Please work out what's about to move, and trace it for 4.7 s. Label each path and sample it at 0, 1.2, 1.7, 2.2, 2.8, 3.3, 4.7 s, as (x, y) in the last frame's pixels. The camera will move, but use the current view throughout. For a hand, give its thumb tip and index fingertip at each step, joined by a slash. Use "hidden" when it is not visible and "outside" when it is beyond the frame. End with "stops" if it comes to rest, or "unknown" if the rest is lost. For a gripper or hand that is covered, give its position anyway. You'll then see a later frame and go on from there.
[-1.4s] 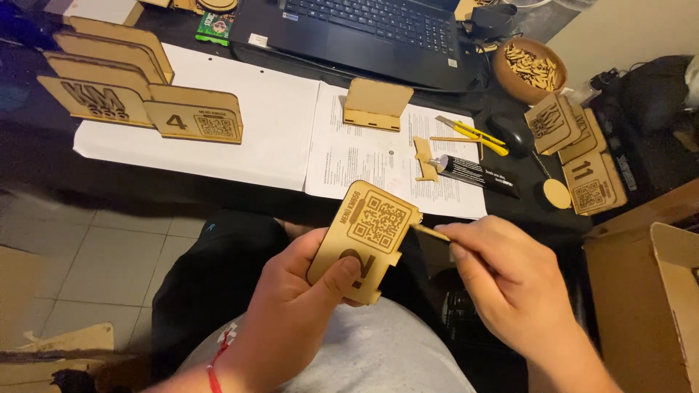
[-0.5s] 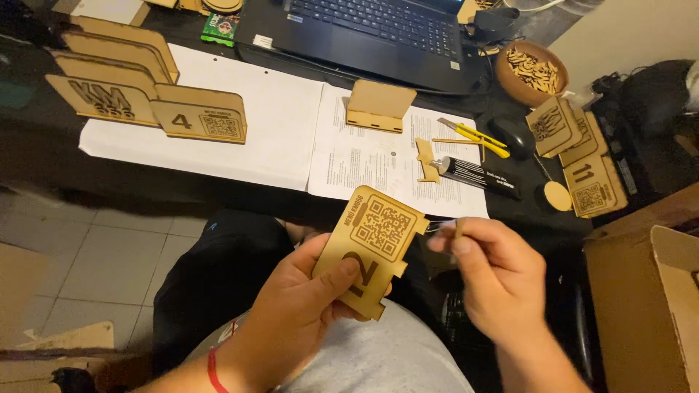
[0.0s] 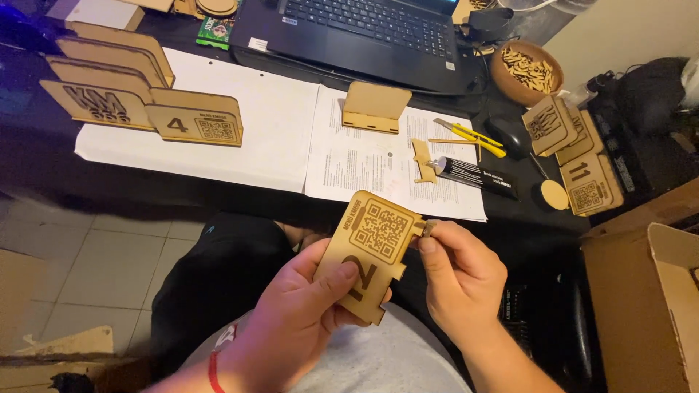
wooden number 12 sign with QR code: (368, 255) (364, 254) (358, 244) (359, 246) (360, 248) (358, 245) (347, 236)
thin wooden glue applicator stick: (427, 229) (418, 248) (408, 265) (404, 274) (411, 259) (413, 263) (381, 287)
left hand: (353, 265)/(372, 249) (356, 273)/(367, 254) (352, 262)/(363, 243) (352, 265)/(362, 241) (351, 267)/(360, 244) (350, 265)/(360, 242) (336, 249)/(352, 239)
right hand: (426, 242)/(420, 229) (426, 251)/(412, 253) (427, 278)/(413, 267) (425, 285)/(409, 275) (423, 270)/(410, 261) (428, 278)/(413, 267) (401, 301)/(386, 282)

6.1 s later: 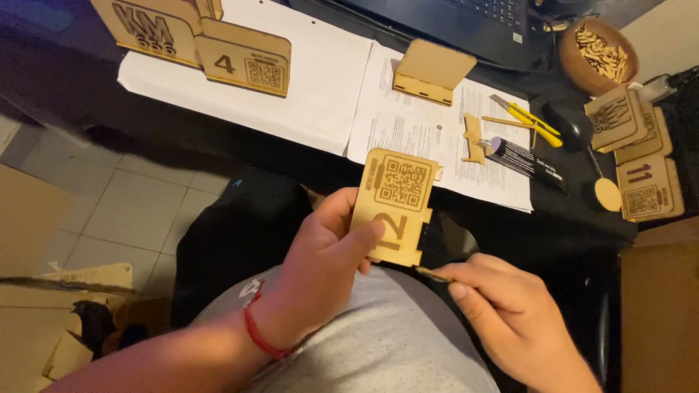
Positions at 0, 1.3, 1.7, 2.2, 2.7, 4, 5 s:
wooden number 12 sign with QR code: (394, 207) (399, 239) (399, 250) (402, 256) (403, 256) (408, 266) (408, 267)
thin wooden glue applicator stick: (434, 274) (453, 245) (463, 223) (466, 224) (470, 229) (469, 242) (467, 239)
left hand: (378, 224)/(392, 220) (378, 234)/(385, 230) (383, 244)/(388, 235) (384, 250)/(392, 240) (385, 252)/(395, 240) (387, 256)/(398, 245) (390, 258)/(399, 246)
right hand: (455, 287)/(433, 276) (476, 259)/(453, 256) (484, 241)/(467, 222) (491, 240)/(472, 220) (494, 245)/(478, 226) (494, 255)/(472, 247) (485, 252)/(465, 239)

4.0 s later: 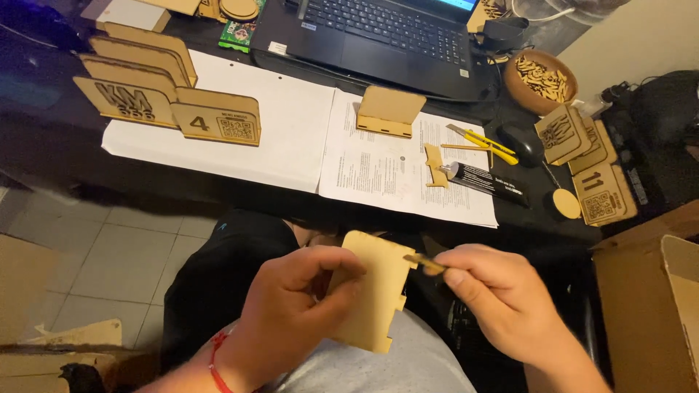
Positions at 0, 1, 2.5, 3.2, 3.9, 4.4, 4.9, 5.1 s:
thin wooden glue applicator stick: (428, 263) (424, 261) (412, 296) (414, 295) (404, 292) (438, 293) (415, 292) (410, 298)
right hand: (450, 273)/(432, 268) (441, 271)/(423, 260) (431, 302)/(416, 287) (438, 307)/(424, 293) (422, 301)/(416, 286) (456, 299)/(450, 286) (434, 308)/(423, 289) (435, 310)/(421, 291)

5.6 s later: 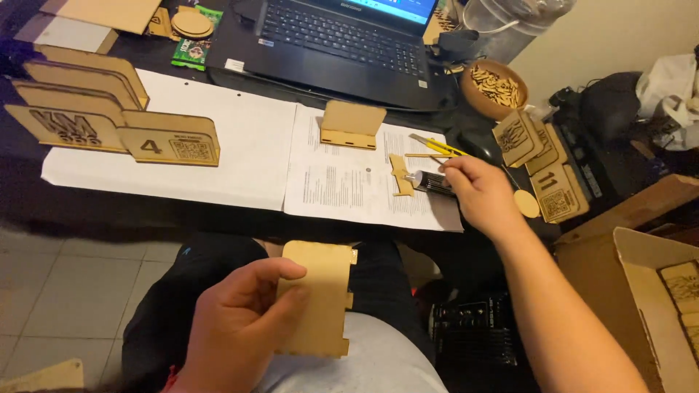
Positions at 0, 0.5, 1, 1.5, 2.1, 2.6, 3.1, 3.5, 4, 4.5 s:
thin wooden glue applicator stick: (440, 163) (422, 161) (412, 169) (410, 168) (416, 166) (414, 169) (415, 169) (413, 170) (417, 162) (435, 131)
right hand: (450, 171)/(441, 175) (442, 157)/(432, 156) (428, 164)/(415, 162) (426, 164)/(418, 166) (432, 157)/(430, 163) (426, 160)/(421, 168) (429, 157)/(425, 166) (423, 160)/(417, 168) (431, 155)/(425, 166) (447, 142)/(449, 157)

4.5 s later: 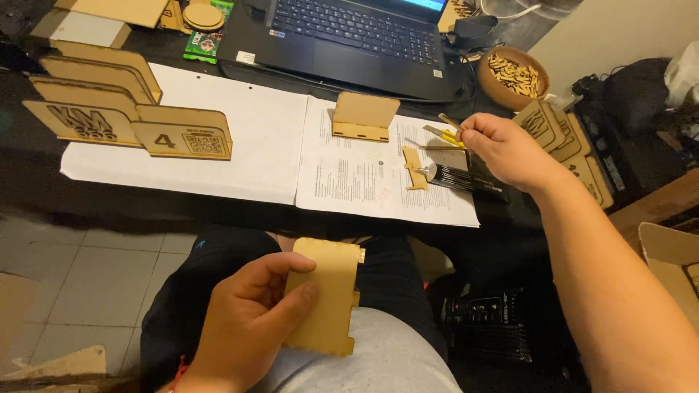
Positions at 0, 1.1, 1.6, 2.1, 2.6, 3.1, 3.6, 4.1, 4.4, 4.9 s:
wooden number 12 sign with QR code: (323, 296) (347, 253) (346, 254) (348, 256) (348, 261) (353, 268) (354, 274) stops
thin wooden glue applicator stick: (451, 122) (394, 299) (394, 303) (397, 310) (403, 304) (397, 285) (387, 306) (394, 296) (385, 318) (395, 290)
left hand: (312, 288)/(313, 272) (337, 252)/(338, 236) (334, 254)/(338, 238) (335, 255)/(340, 240) (335, 257)/(339, 241) (329, 246)/(338, 215) (330, 250)/(341, 216) stops
right hand: (464, 134)/(466, 149) (416, 314)/(411, 299) (412, 318)/(410, 303) (417, 321)/(410, 308) (423, 311)/(420, 302) (415, 293)/(400, 277) (395, 318)/(382, 302) (401, 311)/(391, 292) (399, 325)/(383, 305) (405, 300)/(400, 287)

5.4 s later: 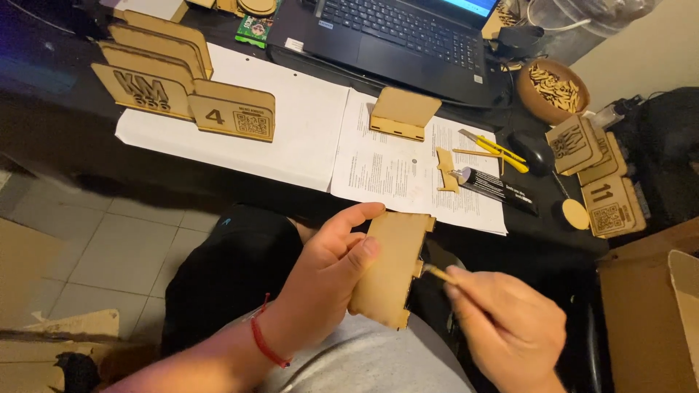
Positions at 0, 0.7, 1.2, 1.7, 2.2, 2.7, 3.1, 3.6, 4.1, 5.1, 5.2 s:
wooden number 12 sign with QR code: (389, 269) (390, 271) (389, 275) (366, 254) (367, 257) (364, 256) (364, 256) (364, 258) (364, 259) (374, 264) (375, 266)
thin wooden glue applicator stick: (440, 274) (435, 270) (445, 247) (470, 191) (468, 157) (464, 151) (460, 157) (458, 161) (485, 140) (420, 257) (420, 260)
left hand: (373, 240)/(384, 210) (376, 242)/(386, 212) (377, 244)/(390, 213) (353, 233)/(360, 205) (355, 235)/(362, 208) (353, 234)/(358, 207) (353, 234)/(359, 208) (354, 235)/(358, 209) (357, 236)/(361, 210) (363, 237)/(368, 209) (364, 237)/(370, 209)
right hand: (451, 286)/(451, 277) (451, 284)/(437, 273) (456, 258)/(442, 259) (485, 207)/(477, 194) (504, 154)/(483, 155) (485, 153)/(469, 155) (479, 158)/(467, 159) (485, 156)/(467, 160) (506, 142)/(497, 158) (437, 267)/(427, 266) (438, 271)/(428, 271)

